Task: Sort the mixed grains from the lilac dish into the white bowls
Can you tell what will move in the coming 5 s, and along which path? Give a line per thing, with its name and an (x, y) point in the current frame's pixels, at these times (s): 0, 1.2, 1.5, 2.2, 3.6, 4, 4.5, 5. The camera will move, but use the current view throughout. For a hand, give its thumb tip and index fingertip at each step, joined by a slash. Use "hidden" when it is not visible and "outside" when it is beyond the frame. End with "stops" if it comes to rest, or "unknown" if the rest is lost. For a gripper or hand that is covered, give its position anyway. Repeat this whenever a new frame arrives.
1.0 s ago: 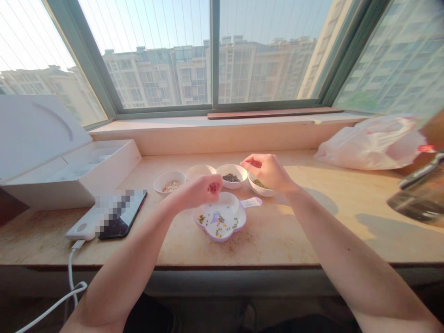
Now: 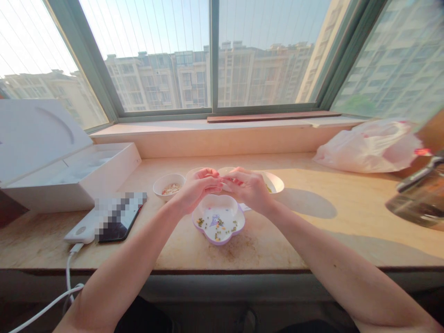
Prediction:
left hand: (222, 184)/(218, 180) (219, 213)/(225, 219) (225, 190)/(220, 182) (226, 188)/(218, 179) (221, 220)/(221, 230) (222, 207)/(232, 211) (226, 183)/(220, 171) (222, 183)/(219, 169)
right hand: (224, 182)/(219, 181) (258, 177)/(257, 180) (242, 169)/(240, 168) (219, 189)/(218, 188) (265, 185)/(262, 186) (250, 173)/(250, 176) (223, 188)/(218, 185) (220, 184)/(219, 185)

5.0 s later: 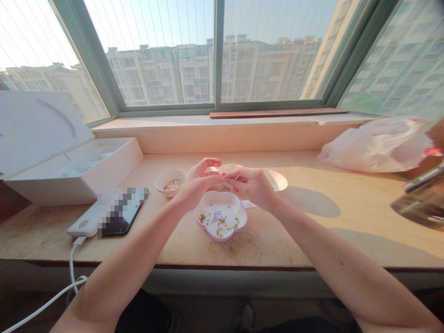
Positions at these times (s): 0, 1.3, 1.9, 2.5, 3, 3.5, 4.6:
left hand: (224, 180)/(222, 165) (216, 213)/(219, 213) (210, 197)/(213, 195) (204, 194)/(205, 199) (207, 175)/(204, 185) (202, 173)/(202, 180) (209, 175)/(212, 180)
right hand: (223, 181)/(221, 182) (243, 164)/(247, 168) (263, 177)/(265, 180) (258, 177)/(261, 180) (247, 172)/(249, 177) (206, 223)/(203, 217) (211, 195)/(222, 200)

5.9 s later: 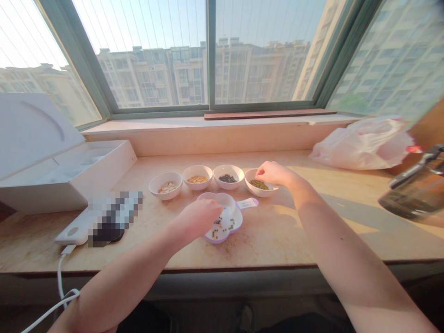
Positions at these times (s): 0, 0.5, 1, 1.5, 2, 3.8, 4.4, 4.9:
left hand: (210, 216)/(213, 226) (222, 188)/(220, 186) (223, 181)/(217, 178) (220, 224)/(221, 226) (221, 227)/(219, 231) (200, 182)/(199, 192) (197, 174)/(199, 181) (214, 202)/(216, 211)
right hand: (257, 179)/(258, 183) (234, 168)/(232, 169) (218, 181)/(217, 182) (236, 162)/(238, 168) (254, 175)/(258, 178) (216, 214)/(219, 220) (217, 212)/(221, 211) (261, 172)/(254, 172)

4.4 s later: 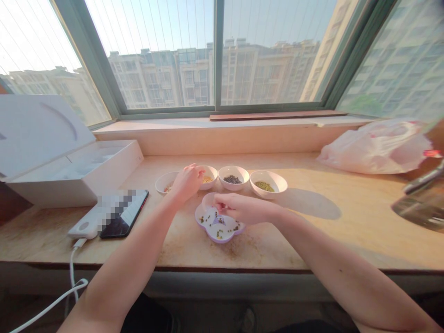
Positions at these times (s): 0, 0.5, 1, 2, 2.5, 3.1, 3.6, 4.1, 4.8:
left hand: (202, 175)/(204, 181) (218, 203)/(221, 211) (220, 208)/(222, 217) (200, 175)/(207, 176) (225, 183)/(223, 174) (213, 209)/(220, 216) (201, 209)/(205, 202) (200, 209)/(203, 203) (200, 180)/(202, 188)
right hand: (221, 212)/(226, 212) (267, 174)/(260, 174) (260, 175)/(258, 177) (236, 182)/(237, 187) (221, 184)/(219, 184) (251, 168)/(253, 175) (258, 183)/(261, 185) (252, 178)/(253, 181) (244, 176)/(244, 179)

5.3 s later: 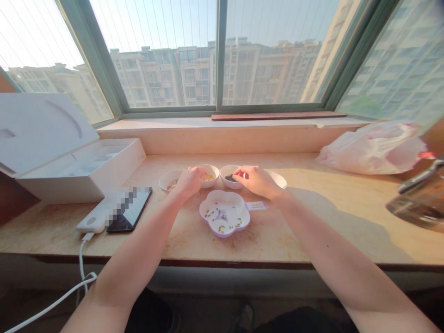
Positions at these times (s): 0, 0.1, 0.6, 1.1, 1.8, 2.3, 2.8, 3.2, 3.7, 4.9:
white bowl of pale grains: (172, 182) (172, 182) (172, 182) (173, 175) (239, 167) (281, 162) stops
white bowl of yellow grains: (206, 176) (206, 176) (206, 176) (203, 168) (306, 161) (310, 166) stops
white bowl of black beans: (233, 177) (233, 177) (233, 177) (233, 177) (233, 177) (233, 177) (233, 177) (233, 175) (276, 151) (296, 181)
white bowl of green mung beans: (271, 182) (271, 182) (271, 182) (271, 182) (271, 182) (271, 182) (271, 182) (271, 182) (271, 182) (235, 174)
left hand: (202, 177)/(207, 181) (199, 173)/(206, 172) (169, 180)/(170, 171) (168, 176)/(168, 169) unknown
right hand: (235, 177)/(235, 181) (231, 175)/(230, 179) (213, 184)/(210, 187) (209, 174)/(206, 176) (306, 170)/(300, 171) (311, 174)/(304, 177) (290, 169)/(287, 167) (269, 182)/(262, 173) (291, 148)/(278, 156) (305, 181)/(298, 183)

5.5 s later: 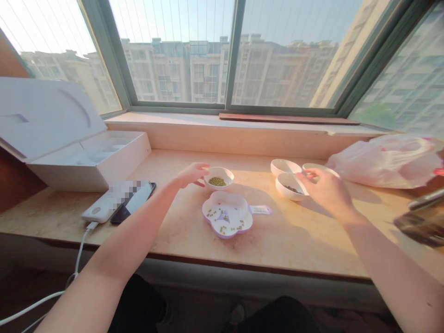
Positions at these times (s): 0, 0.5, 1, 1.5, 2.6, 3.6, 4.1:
left hand: (209, 174)/(212, 169) (211, 190)/(212, 195) (208, 210)/(209, 215) (213, 201)/(213, 209) (217, 175)/(219, 180) (215, 177)/(219, 180) (219, 180)/(220, 187)
right hand: (295, 177)/(296, 177) (236, 199)/(231, 200) (227, 183)/(228, 188) (229, 201)/(230, 207) (213, 227)/(213, 232) unknown

